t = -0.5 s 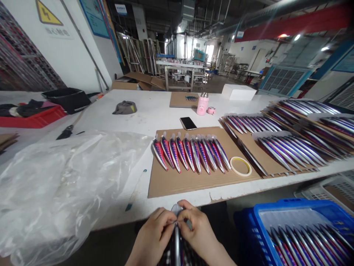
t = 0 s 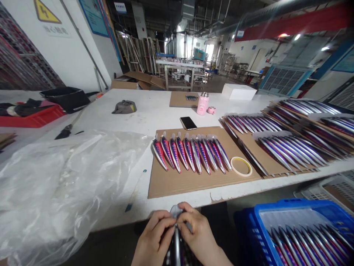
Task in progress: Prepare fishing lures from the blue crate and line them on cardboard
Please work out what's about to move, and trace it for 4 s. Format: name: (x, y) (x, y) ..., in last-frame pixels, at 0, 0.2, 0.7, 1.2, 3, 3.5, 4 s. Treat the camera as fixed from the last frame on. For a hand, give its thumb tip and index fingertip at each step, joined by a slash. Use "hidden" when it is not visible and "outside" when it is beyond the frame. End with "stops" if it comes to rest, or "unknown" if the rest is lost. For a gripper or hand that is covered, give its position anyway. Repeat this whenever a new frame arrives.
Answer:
roll of masking tape: (241, 166) (241, 166) (241, 166) (241, 166) (239, 163) (224, 197) (205, 223)
purple and silver fishing lure: (177, 244) (176, 244) (175, 246) (175, 245) (228, 152) stops
right hand: (183, 224)/(176, 230) (183, 224)/(176, 227) (181, 227)/(177, 228) (182, 223)/(174, 226) (235, 159)/(230, 158) (230, 210)/(226, 212) (205, 237)/(200, 225)

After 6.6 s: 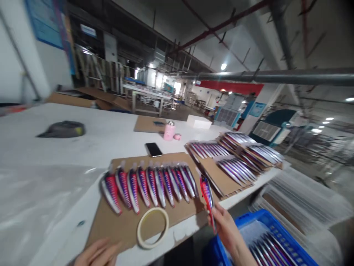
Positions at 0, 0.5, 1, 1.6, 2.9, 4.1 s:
purple and silver fishing lure: (207, 199) (177, 251) outside outside outside outside
right hand: (209, 209)/(204, 205) outside outside outside outside outside

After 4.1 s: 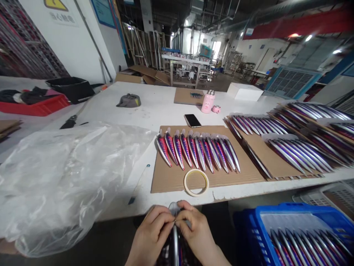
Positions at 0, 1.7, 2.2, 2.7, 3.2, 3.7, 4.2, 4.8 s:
purple and silver fishing lure: (175, 242) (174, 242) (215, 184) (238, 151) (239, 155) stops
right hand: (180, 221)/(174, 226) (176, 239)/(176, 215) unknown

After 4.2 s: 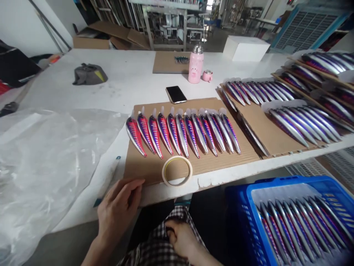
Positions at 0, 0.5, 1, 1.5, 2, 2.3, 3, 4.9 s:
roll of masking tape: (177, 171) (177, 171) (177, 171) (177, 171) (168, 196) (153, 254) (177, 228) (171, 169)
purple and silver fishing lure: (289, 128) (289, 128) (289, 128) (289, 128) (289, 128) (289, 128) (289, 128) (264, 131)

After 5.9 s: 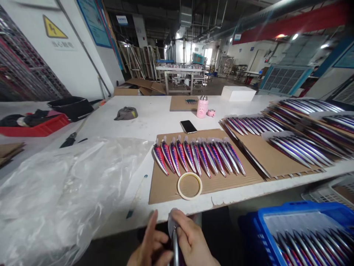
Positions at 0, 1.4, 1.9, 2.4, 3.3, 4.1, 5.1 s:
purple and silver fishing lure: (175, 245) (176, 242) (177, 244) (178, 244) (178, 244) (176, 245) (227, 171)
left hand: (164, 242)/(154, 212) (169, 221)/(180, 205) (169, 223)/(172, 225) (171, 224)/(174, 225) (173, 222)/(176, 224) (172, 224)/(173, 230) unknown
right hand: (179, 231)/(170, 214) (181, 221)/(172, 230) (182, 220)/(178, 231) (181, 220)/(177, 231) (182, 223)/(178, 231) (183, 227)/(177, 229) unknown

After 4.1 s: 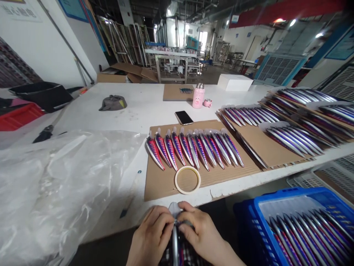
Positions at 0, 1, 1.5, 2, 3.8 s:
purple and silver fishing lure: (175, 242) (226, 164) (242, 139) (241, 147) (241, 147)

